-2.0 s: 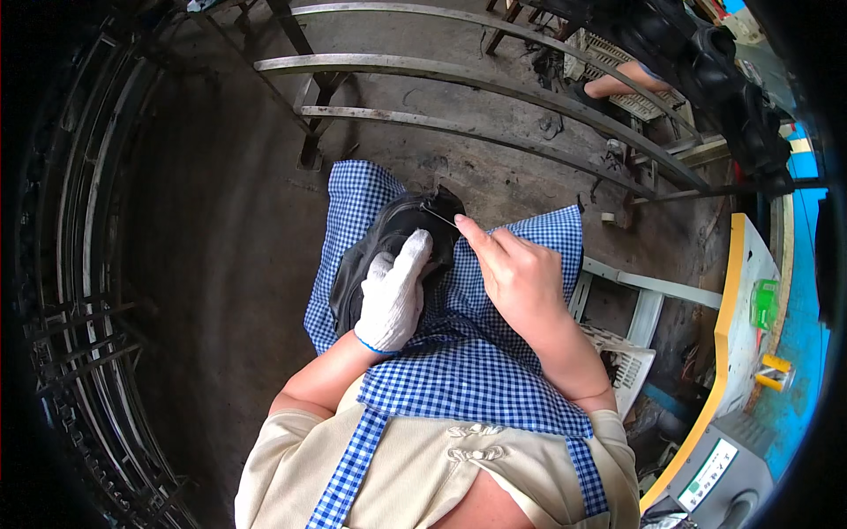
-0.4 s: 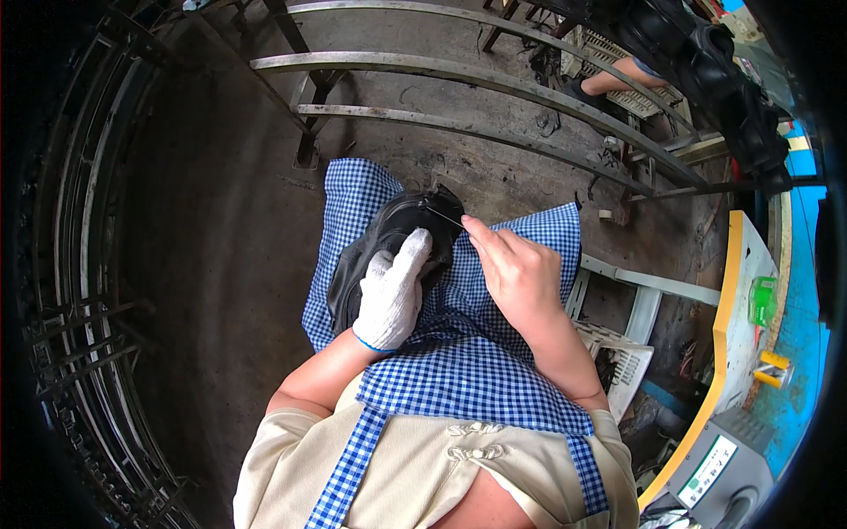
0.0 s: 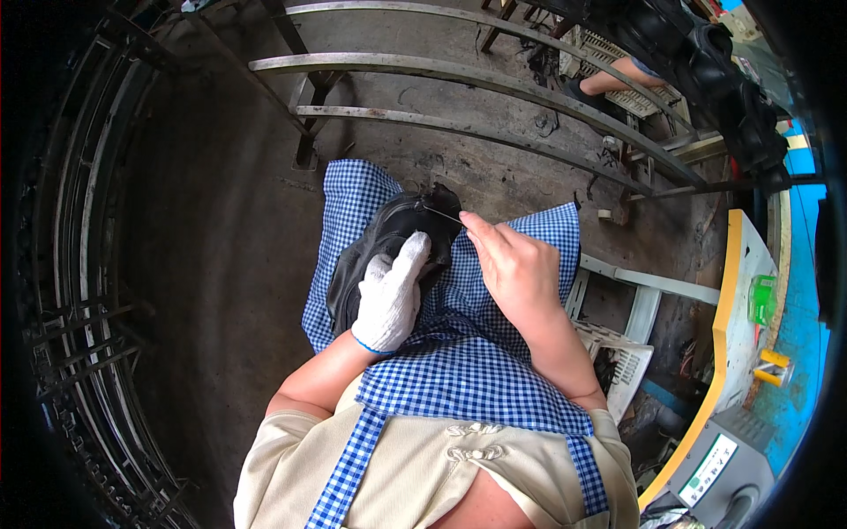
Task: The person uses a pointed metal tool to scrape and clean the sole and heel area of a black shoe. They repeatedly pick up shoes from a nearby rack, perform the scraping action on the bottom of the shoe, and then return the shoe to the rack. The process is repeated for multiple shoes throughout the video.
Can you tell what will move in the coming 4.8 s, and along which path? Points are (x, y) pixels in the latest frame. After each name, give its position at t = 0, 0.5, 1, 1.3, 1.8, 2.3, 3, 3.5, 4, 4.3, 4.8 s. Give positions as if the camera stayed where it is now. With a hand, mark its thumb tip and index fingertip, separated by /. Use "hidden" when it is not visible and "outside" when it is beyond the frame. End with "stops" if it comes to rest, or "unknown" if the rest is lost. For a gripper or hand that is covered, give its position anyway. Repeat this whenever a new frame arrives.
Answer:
black leather shoe: (389, 247) (411, 272) (404, 259) (408, 264) (418, 266) (409, 258) (417, 259) (430, 270) (401, 256) (381, 242) (380, 243)
small pointed knife: (457, 220) (588, 253) (759, 349) (769, 337) (765, 345) (569, 212) (652, 292) (762, 369) (548, 236) (446, 233) (445, 228)
thin flat metal strip: hidden hidden hidden (763, 313) (769, 288) (485, 213) (563, 215) (771, 325) hidden hidden hidden
left hand: (417, 240)/(423, 226) (383, 229)/(394, 213) (375, 210)/(392, 192) (378, 209)/(398, 193) (390, 219)/(405, 201) (421, 232)/(432, 215) (405, 227)/(416, 211) (411, 224)/(425, 210) (389, 227)/(396, 214) (398, 227)/(407, 230) (402, 231)/(411, 222)
right hand: (472, 237)/(466, 215) (572, 257)/(583, 243) (765, 327)/(763, 329) (770, 321)/(766, 319) (769, 327)/(768, 313) (542, 214)/(527, 206) (605, 267)/(610, 252) (770, 337)/(773, 337) (542, 249)/(546, 221) (467, 254)/(454, 228) (469, 250)/(452, 221)

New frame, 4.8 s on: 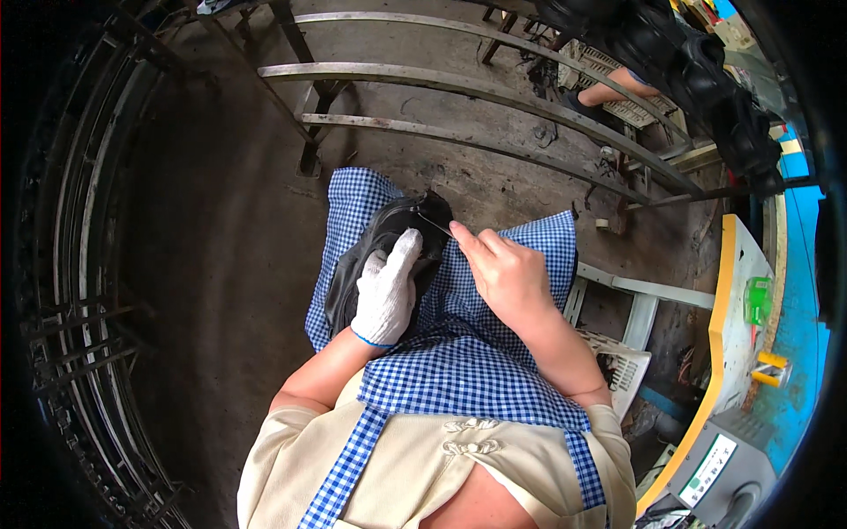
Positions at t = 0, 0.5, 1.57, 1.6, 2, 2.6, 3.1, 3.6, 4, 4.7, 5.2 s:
left hand: (409, 235)/(417, 227) (410, 235)/(419, 228) (404, 239)/(409, 238) (404, 240)/(409, 237) (410, 240)/(414, 241) (404, 240)/(411, 232) (403, 240)/(408, 237) (403, 239)/(408, 233) (399, 241)/(406, 234) (394, 247)/(402, 239) (393, 244)/(399, 240)
right hand: (472, 254)/(456, 226) (463, 248)/(456, 220) (474, 258)/(454, 231) (475, 258)/(454, 230) (462, 248)/(453, 223) (446, 240)/(444, 223) (455, 250)/(449, 228) (453, 242)/(451, 221) (453, 241)/(451, 221) (448, 241)/(446, 220) (441, 244)/(439, 222)

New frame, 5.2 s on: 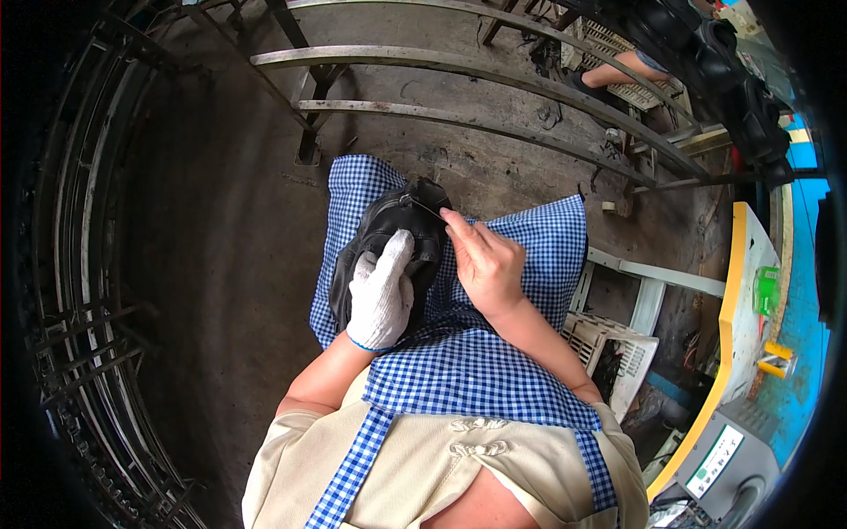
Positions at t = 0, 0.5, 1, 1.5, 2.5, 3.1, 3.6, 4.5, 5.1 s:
black leather shoe: (385, 239) (385, 238) (384, 238) (397, 243) (401, 251) (401, 252) (403, 252) (398, 263) (406, 260)
small pointed knife: (439, 217) (434, 214) (434, 212) (469, 184) (448, 225) (451, 226) (451, 224) (761, 344) (774, 327)
left hand: (397, 234)/(403, 230) (397, 231)/(402, 225) (397, 231)/(402, 224) (405, 238)/(413, 222) (401, 238)/(412, 219) (402, 237)/(411, 218) (404, 236)/(413, 221) (359, 220)/(375, 203) (369, 214)/(390, 198)
right hand: (448, 232)/(446, 209) (443, 232)/(440, 208) (442, 231)/(440, 209) (469, 207)/(467, 189) (466, 249)/(455, 222) (467, 245)/(455, 220) (467, 244)/(455, 219) (768, 318)/(767, 321) (773, 314)/(771, 310)

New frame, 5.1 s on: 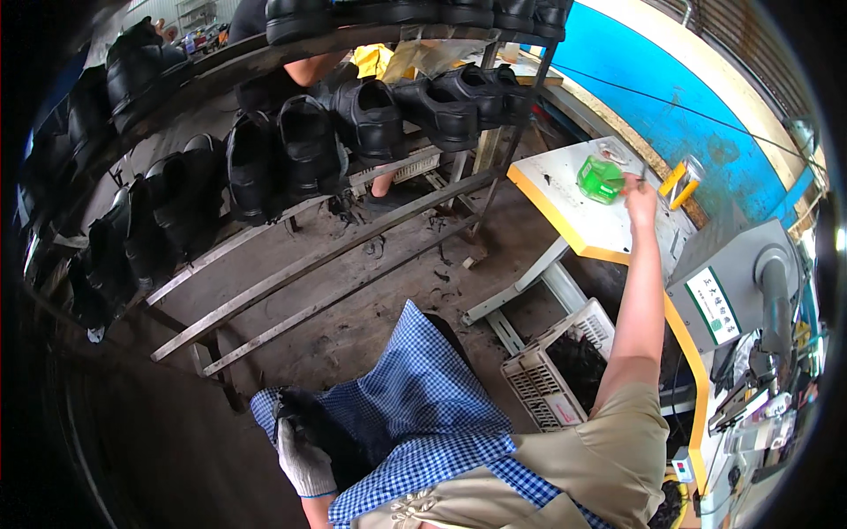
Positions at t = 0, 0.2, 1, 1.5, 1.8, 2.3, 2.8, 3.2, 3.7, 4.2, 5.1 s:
black leather shoe: (327, 436) (325, 437) (311, 435) stops
small pointed knife: (642, 180) (651, 193) (359, 341) (363, 392) (358, 386) (355, 400) (352, 414) (347, 384) stops
thin flat metal strip: (619, 180) (623, 164) (326, 384) (309, 397) (307, 398) (307, 398) (307, 407) stops
right hand: (630, 176)/(626, 176) (656, 179)/(649, 172) (351, 358)/(336, 364) (342, 397)/(324, 394) (339, 398)/(320, 393) (341, 398)/(317, 396) (346, 411)/(318, 410) (329, 394)/(311, 389) (328, 398)/(311, 395) (332, 400)/(313, 396) (334, 407)/(313, 404)

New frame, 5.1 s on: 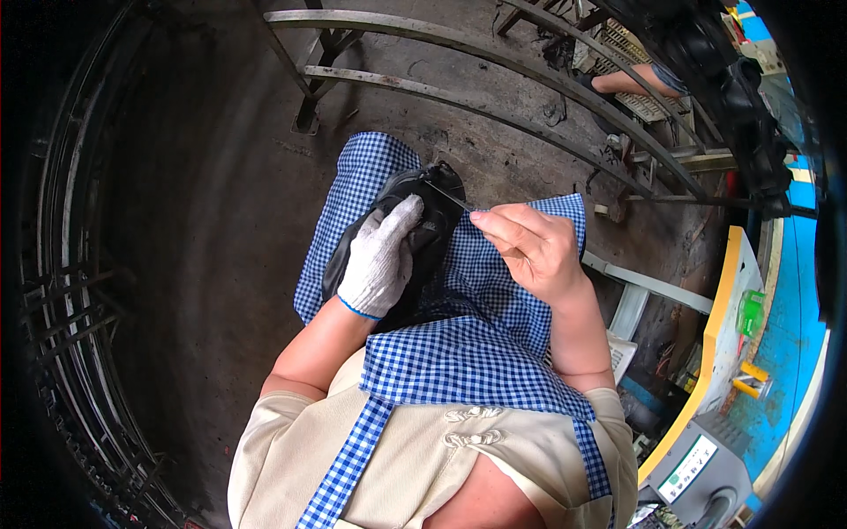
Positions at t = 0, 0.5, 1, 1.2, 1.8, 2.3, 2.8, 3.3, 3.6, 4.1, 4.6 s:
black leather shoe: (406, 238) (405, 237) (398, 239) (399, 238) (405, 240) (403, 242) (415, 241) (431, 259) (421, 260) stops
small pointed knife: (537, 245) (533, 244) (534, 228) (534, 229) (507, 285) (738, 361) (754, 369) (568, 248) (500, 244) (492, 234) (504, 210)
thin flat metal strip: (454, 198) (457, 199) (458, 190) (457, 194) (459, 216) (742, 299) (764, 327) hidden hidden hidden hidden
left hand: (411, 200)/(422, 193) (411, 199)/(419, 192) (416, 203)/(427, 198) (415, 201)/(427, 196) (422, 211)/(431, 198) (385, 201)/(398, 188) (387, 195)/(404, 184) (425, 239)/(436, 219) (440, 254)/(453, 232) (440, 254)/(451, 243) (445, 248)/(453, 243)
right hand: (482, 235)/(476, 215) (490, 230)/(485, 213) (491, 215)/(490, 200) (492, 224)/(490, 205) (481, 260)/(478, 237) (738, 329)/(744, 313) (760, 342)/(763, 351) (528, 237)/(529, 218) (485, 244)/(473, 222) (483, 235)/(486, 226) (480, 228)/(483, 225)

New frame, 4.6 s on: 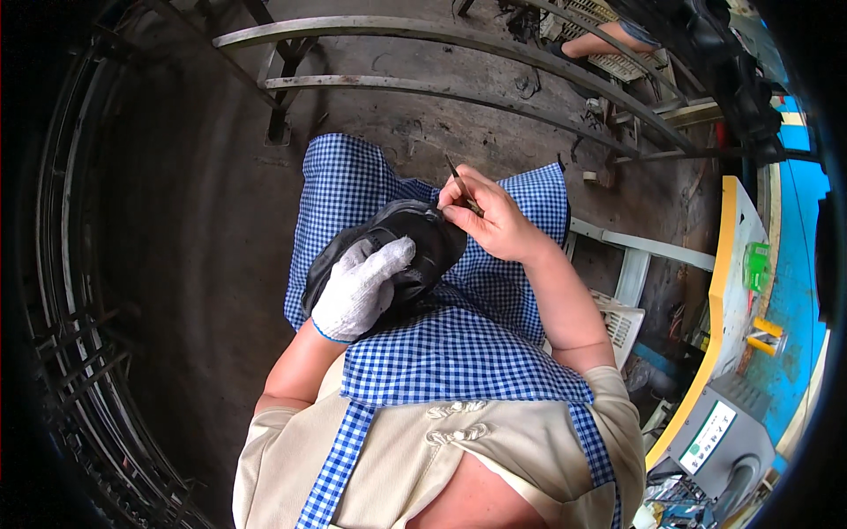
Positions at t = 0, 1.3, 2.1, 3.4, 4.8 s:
black leather shoe: (386, 249) (374, 250) (368, 250) (369, 250) (381, 250)
small pointed knife: (464, 190) (468, 198) (484, 209) (454, 220) (428, 214)
left hand: (405, 239)/(417, 233) (412, 240)/(422, 238) (416, 244)/(424, 242) (409, 236)/(419, 229) (382, 223)/(395, 202)
right hand: (442, 213)/(446, 209) (437, 218)/(444, 212) (438, 217)/(444, 209) (436, 220)/(439, 202) (455, 241)/(439, 217)

